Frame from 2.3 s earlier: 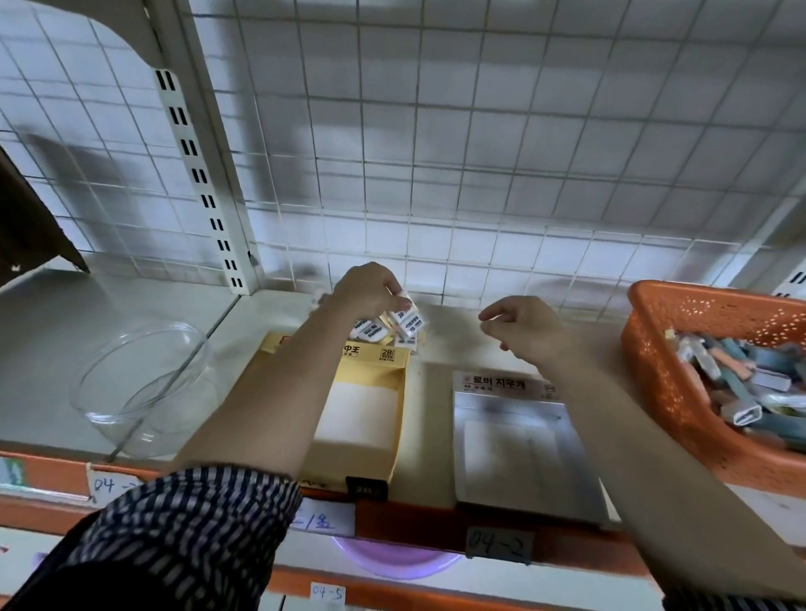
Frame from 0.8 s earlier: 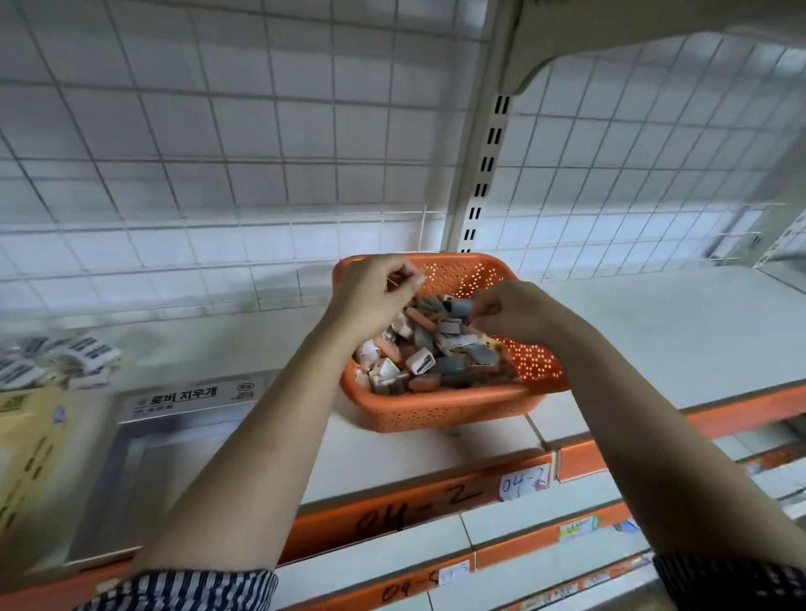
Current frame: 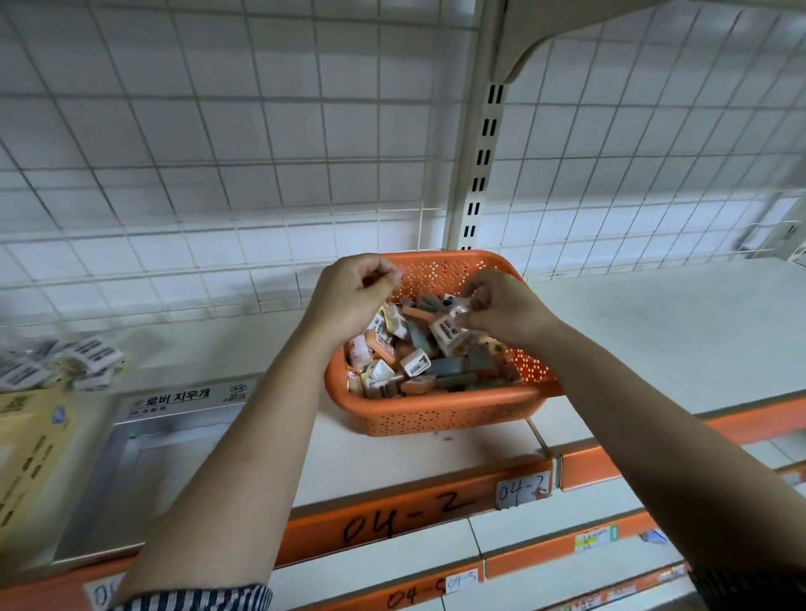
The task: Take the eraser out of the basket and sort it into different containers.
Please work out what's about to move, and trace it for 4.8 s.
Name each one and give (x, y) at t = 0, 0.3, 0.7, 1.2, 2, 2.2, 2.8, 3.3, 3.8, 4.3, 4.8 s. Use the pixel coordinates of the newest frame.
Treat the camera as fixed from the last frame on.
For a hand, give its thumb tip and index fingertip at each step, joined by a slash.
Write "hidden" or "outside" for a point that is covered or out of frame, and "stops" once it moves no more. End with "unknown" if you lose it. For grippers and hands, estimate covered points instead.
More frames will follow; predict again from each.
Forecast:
white wrapped eraser: (450, 330) (469, 302) (474, 290) (438, 266) (128, 324) (100, 358) (111, 362) (111, 362) hidden hidden hidden
white wrapped eraser: hidden hidden (401, 313) (362, 270) outside outside (7, 340) (49, 359) (39, 358) stops
left hand: (397, 272)/(403, 274) (403, 296)/(405, 296) (410, 335)/(408, 307) (366, 280)/(361, 255) outside outside outside (34, 345)/(50, 338) (174, 247)/(185, 258) (336, 274)/(341, 280) (345, 268)/(344, 275)
right hand: (459, 322)/(460, 296) (481, 293)/(474, 277) (484, 281)/(485, 268) (447, 266)/(463, 242) (112, 306)/(123, 297) (83, 343)/(99, 336) (94, 325)/(97, 335) (167, 301)/(164, 310) (315, 243)/(305, 247) (387, 317)/(378, 298) (399, 318)/(402, 301)

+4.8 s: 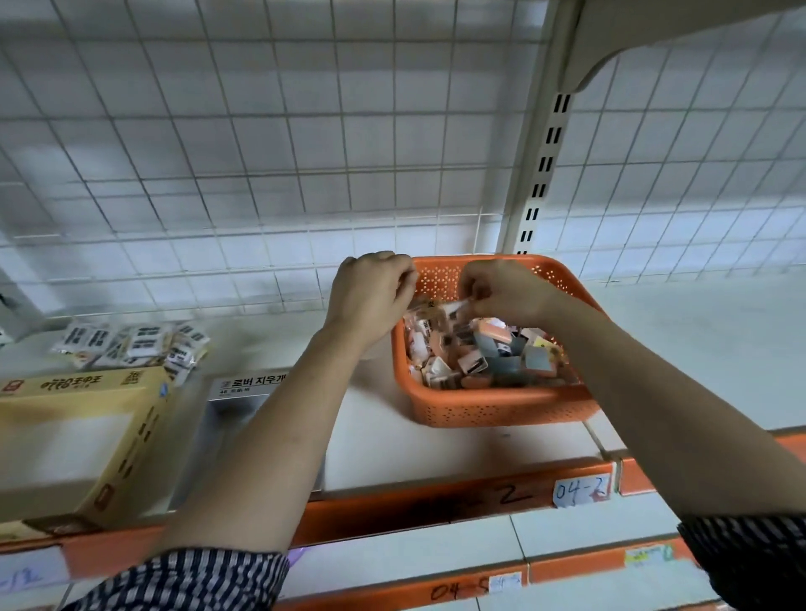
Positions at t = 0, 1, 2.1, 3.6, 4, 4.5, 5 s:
white and yellow wrapped eraser: (453, 312) (533, 296) (211, 296) (133, 349) stops
white and yellow wrapped eraser: hidden (438, 321) (100, 305) (78, 345) (94, 350) hidden hidden
left hand: (411, 269)/(409, 276) (439, 332)/(443, 313) (105, 294)/(106, 292) (83, 329)/(84, 319) (94, 312)/(101, 318) (307, 267)/(310, 275) (409, 284)/(408, 285)
right hand: (458, 318)/(462, 302) (524, 315)/(531, 276) (218, 302)/(212, 280) (175, 316)/(174, 321) (200, 306)/(198, 310) (375, 270)/(370, 270) (465, 303)/(462, 298)

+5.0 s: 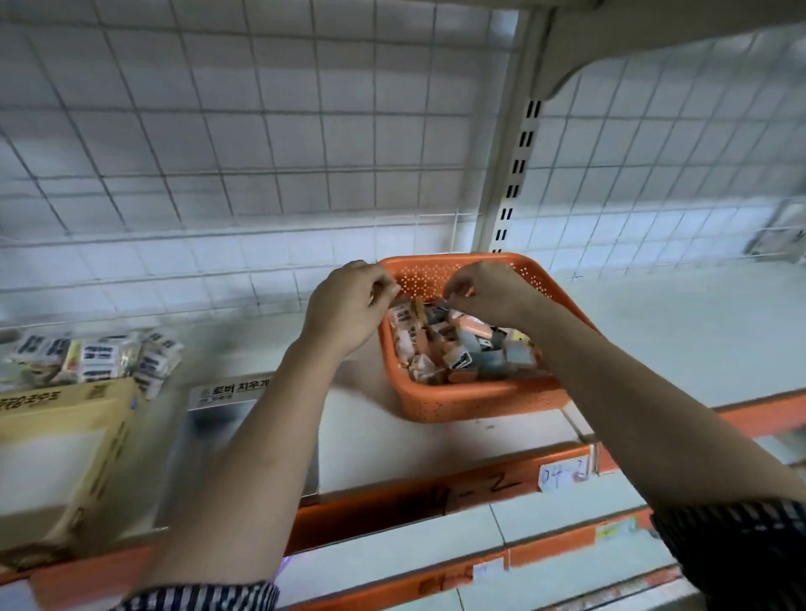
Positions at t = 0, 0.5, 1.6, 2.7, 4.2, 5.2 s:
white wrapped eraser: hidden hidden (505, 278) (474, 260) (56, 367) (110, 359)
white and yellow wrapped eraser: hidden hidden (418, 321) (404, 272) outside hidden
left hand: (395, 284)/(393, 285) (363, 285)/(365, 289) (431, 306)/(433, 288) (411, 263)/(400, 254) outside (95, 262)/(107, 264)
right hand: (448, 301)/(444, 296) (421, 320)/(402, 315) (502, 295)/(504, 272) (476, 273)/(482, 243) (41, 349)/(47, 347) (235, 269)/(225, 267)

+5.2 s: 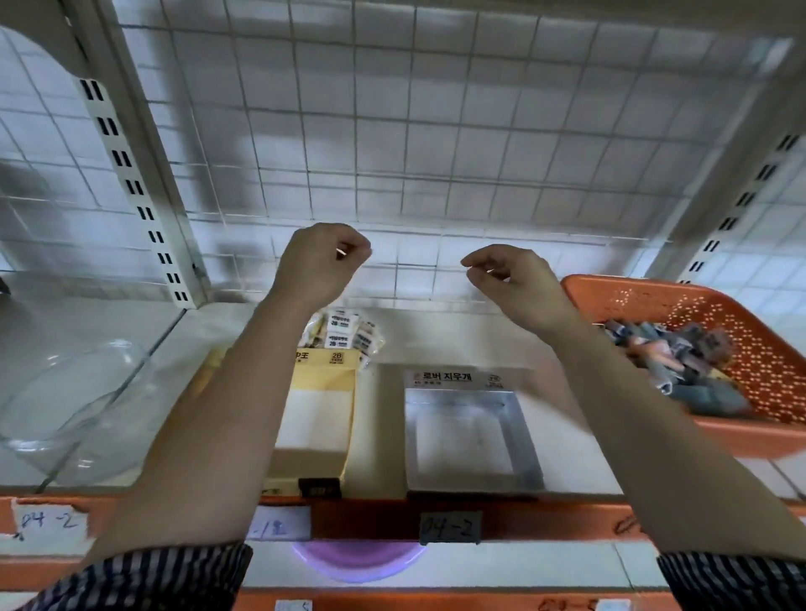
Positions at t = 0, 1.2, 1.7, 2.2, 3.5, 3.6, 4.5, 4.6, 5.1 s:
yellow-backed wrapped eraser: hidden (729, 374) (726, 363) (732, 332) (750, 317) (749, 312) (436, 269) (397, 272) (328, 308)
white and yellow wrapped eraser: hidden (637, 391) (637, 391) (634, 392) (701, 324) (693, 313) (336, 245) (298, 252) (267, 279)
left hand: (365, 247)/(368, 249) (690, 315)/(691, 310) (682, 303)/(686, 302) (651, 383)/(653, 386) (683, 320)/(684, 316) (672, 309)/(675, 306) (333, 252)/(322, 209) (290, 250)/(275, 217) (254, 275)/(253, 249)
right hand: (473, 269)/(462, 265) (745, 365)/(704, 367) (733, 340)/(720, 344) (739, 321)/(736, 317) (764, 307)/(764, 302) (760, 306)/(760, 295) (422, 283)/(424, 264) (396, 287)/(390, 271) (332, 313)/(324, 292)

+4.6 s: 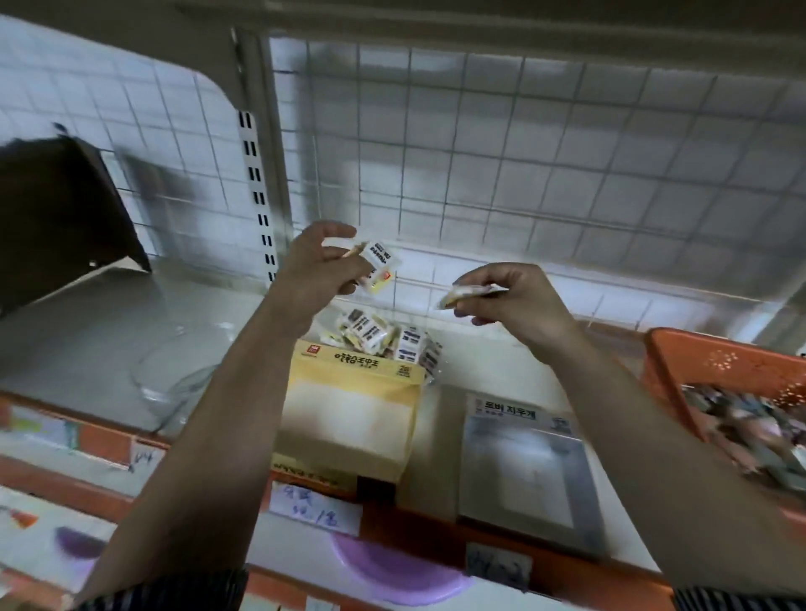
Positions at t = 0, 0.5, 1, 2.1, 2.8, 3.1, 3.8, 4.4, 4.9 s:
yellow-backed wrapped eraser: (463, 296) (393, 321) (372, 331) (406, 343) hidden hidden hidden hidden hidden
white and yellow wrapped eraser: (375, 266) (343, 287) (354, 288) (346, 325) (377, 335) (390, 340) stops
orange eraser: hidden hidden hidden hidden hidden hidden hidden (754, 427) outside
left hand: (369, 263)/(360, 233) (334, 281)/(336, 259) (342, 283)/(348, 265) (342, 318)/(342, 301) (422, 307)/(426, 294) (572, 329)/(573, 316) (756, 376)/(761, 364) (749, 395)/(757, 389) (779, 452)/(767, 431)
right hand: (460, 310)/(456, 294) (396, 326)/(391, 306) (375, 346)/(376, 325) (468, 331)/(460, 327) (508, 330)/(502, 322) (661, 346)/(650, 328) (779, 422)/(764, 407) (766, 435)/(773, 432) outside

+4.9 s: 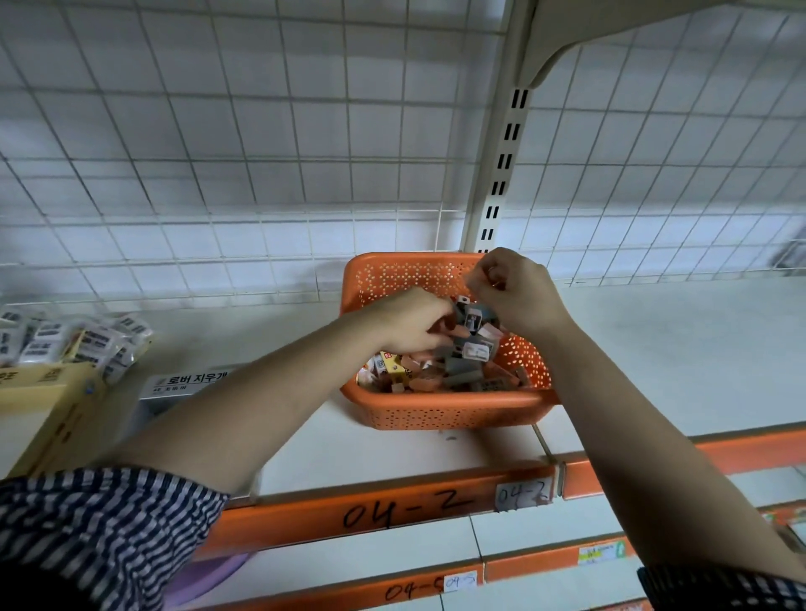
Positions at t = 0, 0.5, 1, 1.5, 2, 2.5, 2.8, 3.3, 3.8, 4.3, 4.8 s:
orange eraser: (476, 278) (464, 270) (215, 310) (232, 356) (232, 356) (232, 356) (232, 356) (232, 356) (232, 356) (232, 356) hidden
gray-blue eraser: hidden (405, 299) (140, 296) (144, 326) (198, 361) (198, 361) (198, 361) (198, 361) (198, 361) (198, 361) hidden
pink labeled eraser: hidden hidden hidden hidden hidden hidden hidden hidden (506, 295) (506, 298) (433, 257)
left hand: (449, 342)/(449, 326) (421, 310)/(418, 296) (149, 288)/(152, 282) (158, 314)/(165, 310) (204, 335)/(209, 332) (295, 274)/(300, 268) (361, 295)/(363, 286) (374, 293)/(382, 285) (458, 329)/(456, 328) (465, 334)/(448, 334) (325, 244)/(336, 257)
right hand: (469, 272)/(475, 273) (462, 251)/(469, 237) (219, 309)/(216, 291) (243, 336)/(240, 336) (254, 335)/(242, 328) (367, 280)/(355, 272) (411, 340)/(408, 327) (424, 312)/(425, 309) (522, 287)/(502, 292) (521, 290)/(505, 280) (431, 259)/(433, 255)

